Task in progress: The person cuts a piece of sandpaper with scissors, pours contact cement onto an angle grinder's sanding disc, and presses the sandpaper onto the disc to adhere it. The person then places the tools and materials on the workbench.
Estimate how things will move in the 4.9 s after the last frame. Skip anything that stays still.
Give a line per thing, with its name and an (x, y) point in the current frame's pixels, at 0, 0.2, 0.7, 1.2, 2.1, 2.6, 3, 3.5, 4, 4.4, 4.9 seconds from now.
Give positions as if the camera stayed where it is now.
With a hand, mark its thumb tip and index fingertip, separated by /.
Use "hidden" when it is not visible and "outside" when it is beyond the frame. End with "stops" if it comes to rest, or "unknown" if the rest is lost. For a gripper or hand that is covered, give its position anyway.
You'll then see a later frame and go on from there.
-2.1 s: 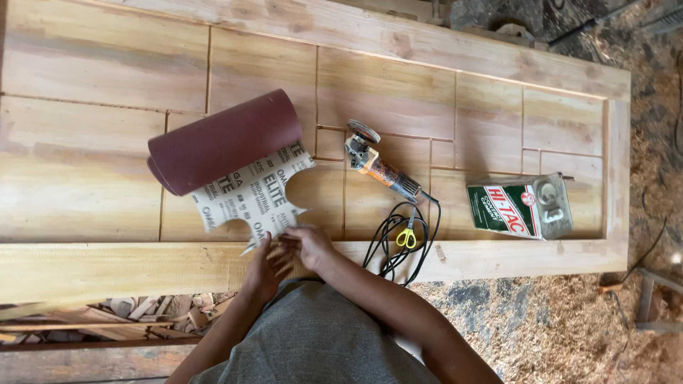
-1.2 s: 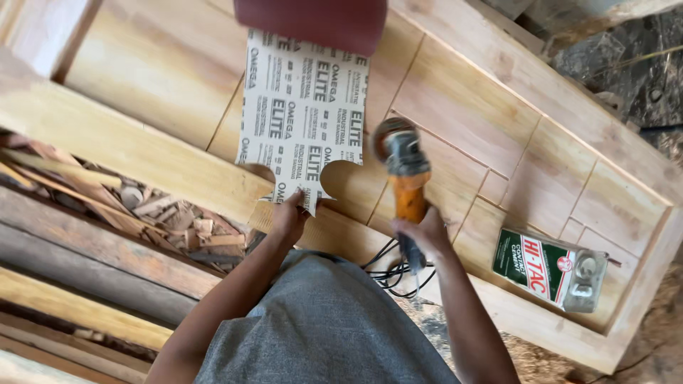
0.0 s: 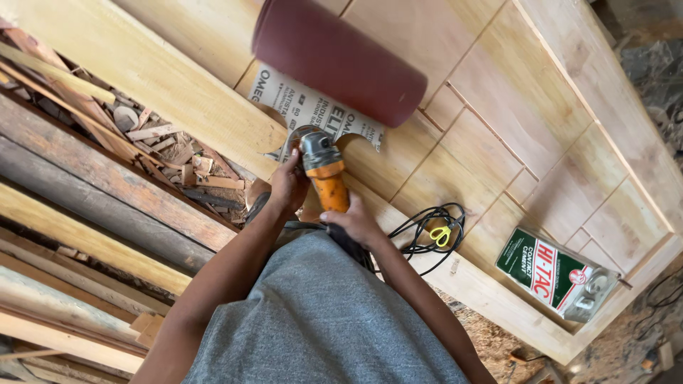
maroon sandpaper roll: (338, 62) (321, 91) (319, 93) (316, 76) (355, 51) (344, 60) (340, 62) (342, 62) (338, 62) (330, 73) (337, 67)
orange angle grinder: (329, 187) (320, 187) (327, 187) (327, 187) (291, 187) (289, 185) (289, 185) (286, 189) (280, 187) (276, 186) (264, 181)
yellow-handled scissors: (441, 234) (441, 234) (441, 234) (449, 226) (340, 188) (315, 164) (314, 162) (313, 155) (310, 153) (310, 154) (292, 116)
left hand: (295, 151)/(312, 147) (293, 152)/(309, 147) (287, 148)/(308, 145) (285, 144)/(299, 134) (269, 136)/(282, 126) (273, 135)/(285, 126) (272, 137)/(285, 128) (270, 140)/(282, 131) (265, 137)/(278, 128) (259, 135)/(271, 128) (247, 123)/(264, 120)
right hand: (322, 216)/(326, 196) (309, 219)/(323, 200) (313, 215)/(309, 202) (432, 223)/(433, 221) (339, 193)/(331, 192) (311, 162)/(306, 170) (308, 162)/(303, 165) (306, 152)/(302, 159) (302, 147)/(300, 151) (303, 147)/(301, 155) (284, 119)/(277, 115)

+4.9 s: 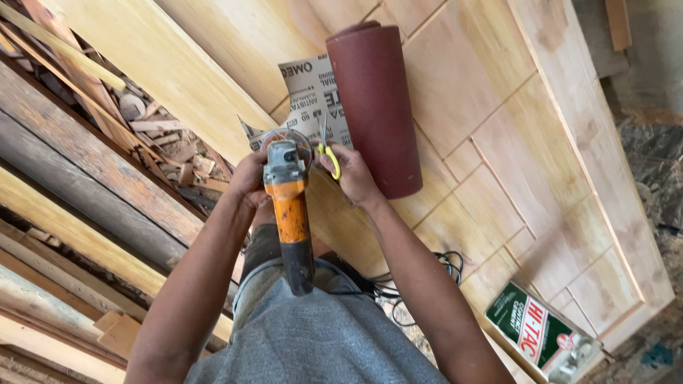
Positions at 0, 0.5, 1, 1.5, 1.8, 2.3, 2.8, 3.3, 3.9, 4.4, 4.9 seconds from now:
maroon sandpaper roll: (376, 111) (383, 104) (376, 109) (368, 113) (367, 114) (377, 112) (376, 113) (387, 110) (377, 108) (361, 120) (361, 120)
cut sandpaper piece: hidden hidden hidden hidden hidden hidden hidden hidden (255, 121) (239, 109) (228, 72)
orange angle grinder: (290, 215) (283, 214) (281, 214) (280, 215) (279, 218) (276, 218) (275, 218) (273, 222) (271, 225) (261, 201) (253, 152)
yellow-handled scissors: (328, 154) (334, 167) (333, 173) (320, 172) (319, 170) (314, 168) (319, 162) (325, 159) (322, 148) (376, 114) (417, 184)
left hand: (276, 150)/(294, 148) (268, 150)/(286, 152) (268, 148)/(285, 148) (265, 149)/(281, 149) (264, 151)/(280, 149) (263, 153)/(283, 154) (265, 150)/(283, 149) (269, 151)/(286, 144) (274, 149)/(287, 149) (254, 135)/(267, 122) (238, 88)/(255, 81)
right hand: (322, 157)/(313, 151) (327, 167)/(325, 178) (326, 166)/(324, 185) (312, 171)/(311, 182) (313, 167)/(312, 177) (308, 168)/(302, 169) (312, 164)/(309, 158) (315, 164)/(312, 152) (316, 154)/(314, 145) (366, 120)/(370, 108) (404, 187)/(420, 179)

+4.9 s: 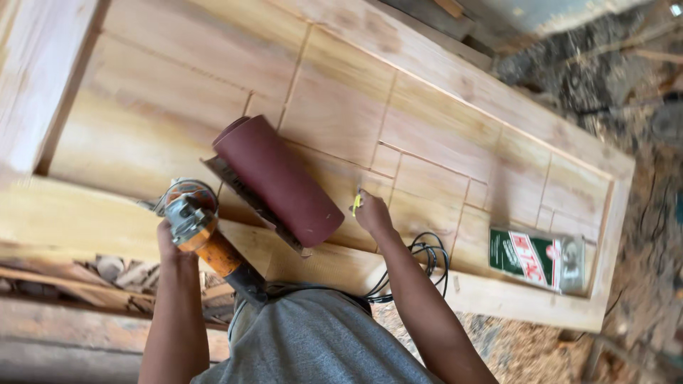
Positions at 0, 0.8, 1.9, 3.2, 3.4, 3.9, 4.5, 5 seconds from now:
maroon sandpaper roll: (277, 181) (323, 172) (501, 179) stops
cut sandpaper piece: (162, 203) (154, 170) (286, 177) (287, 186) (289, 191) (270, 198) (211, 176) (267, 218)
orange angle grinder: (215, 250) (208, 215) (329, 224) (323, 248) (328, 250) (310, 252) (311, 211) (315, 197)
left hand: (176, 209)/(187, 197) (176, 172)/(182, 162) (284, 179)/(305, 176) (301, 196)/(309, 184) (305, 198)/(320, 193) (286, 206)/(304, 203) (207, 179)/(213, 176) (260, 225)/(261, 203)
right hand: (349, 208)/(358, 194) (344, 218)/(349, 197) (319, 246)/(329, 220) (327, 256)/(314, 239) (347, 254)/(313, 256) (328, 258)/(297, 261) (300, 235)/(315, 212) (333, 201)/(342, 202)

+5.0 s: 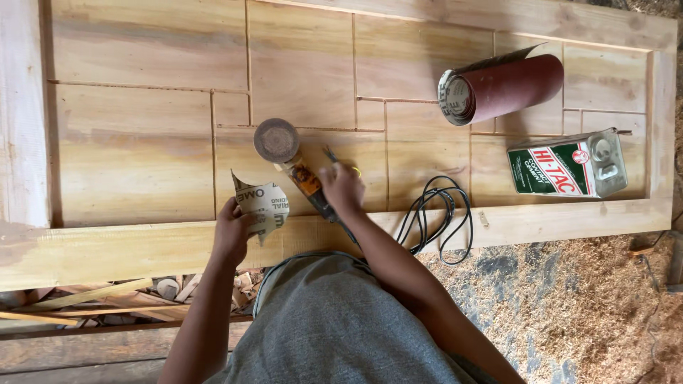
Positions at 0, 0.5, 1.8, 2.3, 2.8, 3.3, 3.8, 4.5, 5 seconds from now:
cut sandpaper piece: (261, 207) (309, 214) (402, 215) (446, 233) (491, 317) (503, 320) (479, 305) (498, 313) (494, 313)
yellow-handled scissors: (344, 166) (351, 194) (438, 228) (456, 252) (479, 347) (502, 378) (499, 335) (494, 340) (489, 347)
left hand: (255, 215)/(252, 195) (293, 210)/(289, 190) (400, 221)/(399, 216) (445, 235)/(446, 234) (489, 313)/(486, 311) (498, 322)/(495, 308) (482, 302)/(476, 280) (496, 300)/(487, 297) (497, 303)/(493, 297)
right hand: (324, 172)/(335, 170) (351, 199)/(349, 191) (434, 237)/(426, 211) (445, 254)/(449, 238) (469, 341)/(475, 336) (498, 369)/(509, 364) (490, 333)/(500, 326) (492, 335)/(497, 327) (489, 345)/(491, 335)

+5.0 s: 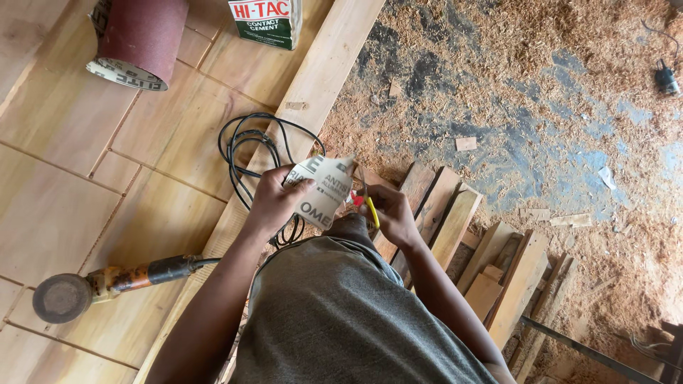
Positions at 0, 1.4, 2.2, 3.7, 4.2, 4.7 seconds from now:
cut sandpaper piece: (324, 190) (277, 195) (211, 189) (256, 190) stops
yellow-handled scissors: (369, 204) (340, 194) (240, 188) (224, 177) stops
left hand: (312, 183)/(312, 180) (264, 199)/(266, 200) (214, 205)/(212, 202) (248, 198)/(237, 201) stops
right hand: (359, 208)/(359, 195) (333, 197)/(335, 181) (245, 186)/(240, 177) outside outside outside

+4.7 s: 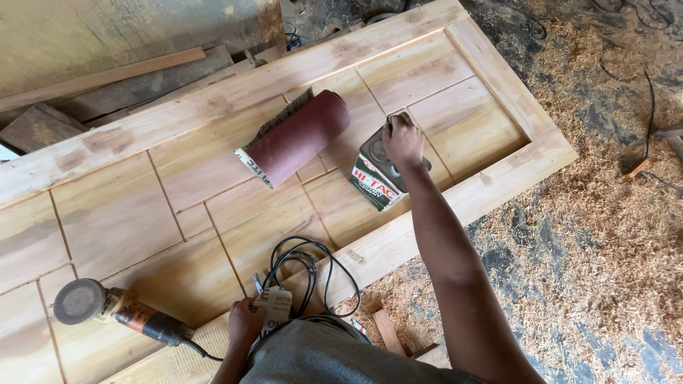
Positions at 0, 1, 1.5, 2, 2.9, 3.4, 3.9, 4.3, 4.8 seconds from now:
Hi-Tac contact cement can: (386, 171) (386, 171) (386, 171) (383, 169) (382, 171) (381, 172) (277, 220) (181, 302) (155, 301)
small brown stick: (390, 119) (407, 238) (391, 234) stops
left hand: (262, 307)/(255, 302) (262, 306)/(254, 304) (258, 305)/(248, 299) (243, 310)/(227, 302) (244, 325)/(232, 318) (240, 322)/(231, 315) (215, 278)/(218, 263) (155, 294)/(185, 285) (172, 297)/(188, 286)
right hand: (386, 125)/(392, 124) (400, 242)/(401, 244) (426, 217)/(421, 214) (384, 185)/(398, 167) (387, 187)/(400, 160) (385, 177)/(396, 160) (294, 251)/(289, 226) (107, 364)/(84, 346) (43, 341)/(43, 320)

